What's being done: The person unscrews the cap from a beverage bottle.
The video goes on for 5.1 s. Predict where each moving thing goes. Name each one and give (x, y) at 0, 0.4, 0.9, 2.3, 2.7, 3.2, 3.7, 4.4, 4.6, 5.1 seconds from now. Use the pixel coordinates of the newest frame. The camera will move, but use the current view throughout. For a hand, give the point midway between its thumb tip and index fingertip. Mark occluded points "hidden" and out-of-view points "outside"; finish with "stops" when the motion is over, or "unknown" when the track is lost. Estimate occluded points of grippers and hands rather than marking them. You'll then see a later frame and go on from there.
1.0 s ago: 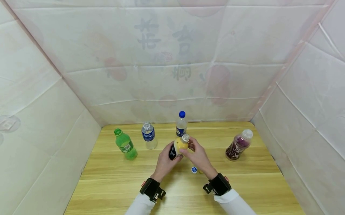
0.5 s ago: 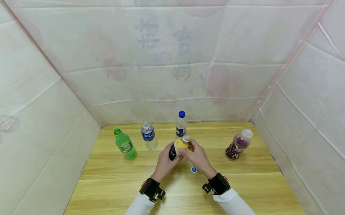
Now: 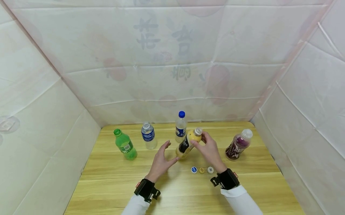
yellow bottle with black label: (188, 143) (201, 134) (206, 130) stops
clear Pepsi bottle: (181, 127) (181, 127) (181, 127) (181, 127) (181, 127) (181, 127) (181, 127) (182, 129) (183, 132) (185, 140)
dark blue bottle cap: (182, 114) (182, 114) (182, 114) (182, 114) (182, 114) (182, 114) (182, 114) (185, 117) (189, 119) (195, 127)
left hand: (171, 151) (166, 151) (164, 153) stops
right hand: (193, 137) (205, 128) (208, 124) (207, 130) (192, 128) (184, 123) (179, 120) (181, 123) (184, 126) (187, 134)

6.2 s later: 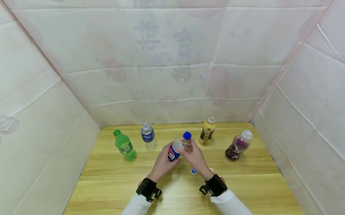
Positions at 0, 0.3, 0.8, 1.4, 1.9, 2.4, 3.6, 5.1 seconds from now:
clear Pepsi bottle: (177, 149) (177, 149) (177, 150) (176, 152) (177, 152) (177, 153) (179, 156) (177, 153)
dark blue bottle cap: (187, 136) (187, 136) (187, 138) (188, 141) (188, 141) (189, 142) (191, 144) (191, 144)
left hand: (174, 152) (174, 152) (173, 154) (172, 157) (173, 157) (174, 158) (177, 162) (173, 159)
right hand: (179, 145) (178, 145) (185, 139) (182, 140) (182, 142) (183, 144) (185, 148) (185, 144)

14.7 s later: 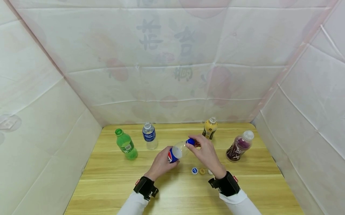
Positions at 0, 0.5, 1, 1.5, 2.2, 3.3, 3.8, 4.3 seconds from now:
dark blue bottle cap: (191, 142) (192, 142) (194, 144) (188, 162) (184, 172) stops
right hand: (185, 142) (186, 142) (190, 146) (183, 165) (179, 175) (179, 172) (184, 151) (178, 150)

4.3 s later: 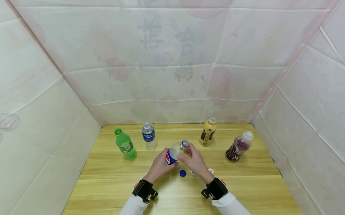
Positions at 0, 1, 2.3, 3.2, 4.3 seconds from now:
clear Pepsi bottle: (175, 153) (182, 140) (182, 136) stops
left hand: (173, 158) (165, 156) (164, 156) (166, 156) (162, 158)
right hand: (178, 150) (182, 135) (183, 130) (224, 129) (249, 136)

